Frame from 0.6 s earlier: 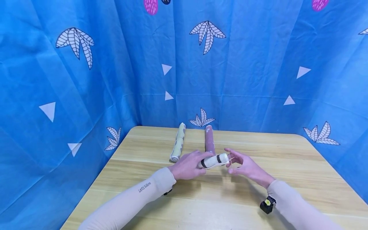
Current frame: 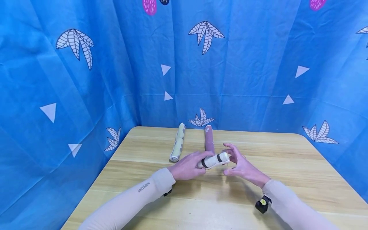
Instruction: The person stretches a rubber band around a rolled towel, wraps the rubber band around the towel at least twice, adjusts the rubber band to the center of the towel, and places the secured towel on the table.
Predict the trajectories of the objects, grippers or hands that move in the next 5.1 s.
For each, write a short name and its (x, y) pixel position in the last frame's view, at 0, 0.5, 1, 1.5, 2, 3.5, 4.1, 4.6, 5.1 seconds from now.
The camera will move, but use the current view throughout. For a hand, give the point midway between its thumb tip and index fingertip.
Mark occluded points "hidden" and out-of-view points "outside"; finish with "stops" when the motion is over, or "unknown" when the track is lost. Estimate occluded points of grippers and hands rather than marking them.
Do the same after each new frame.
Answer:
rolled white towel with dark stripes: (200, 165) (199, 166) (202, 166) (201, 168) (202, 175) (198, 170) (196, 168) stops
thin rubber band: (227, 160) (220, 160) (218, 159) (214, 159) (216, 160) (211, 160) (210, 159) (213, 162) (209, 160)
right hand: (221, 158) (215, 160) (211, 157) (214, 164) (224, 150) (206, 162) (212, 153) stops

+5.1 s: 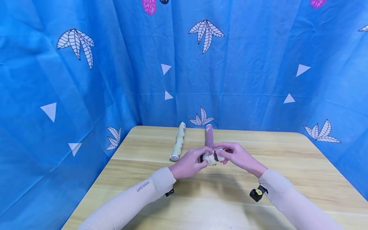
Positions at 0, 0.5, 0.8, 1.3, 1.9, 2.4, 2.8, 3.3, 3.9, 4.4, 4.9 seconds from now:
left hand: (208, 159) (212, 160) (213, 162) (208, 168) (207, 163) (209, 165) (208, 163) (207, 165) (204, 161) (208, 162) (206, 164)

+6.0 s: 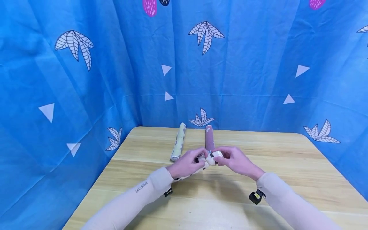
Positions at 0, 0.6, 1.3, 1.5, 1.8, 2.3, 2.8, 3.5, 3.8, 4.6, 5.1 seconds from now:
left hand: (204, 162) (208, 165) (207, 169) (205, 168) (203, 165) (207, 165) (205, 165) (203, 168) (203, 164) (207, 162) (203, 167)

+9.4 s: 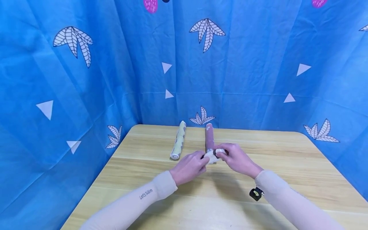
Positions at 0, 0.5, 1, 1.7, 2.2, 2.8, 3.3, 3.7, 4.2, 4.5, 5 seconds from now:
left hand: (204, 165) (200, 162) (203, 162) (204, 162) (202, 167) (202, 161) (204, 159) (204, 158) (203, 163) (201, 163) (200, 156)
right hand: (213, 153) (213, 153) (212, 151) (214, 152) (221, 150) (217, 150) (217, 148) (217, 148) (217, 149) (221, 149) (218, 146)

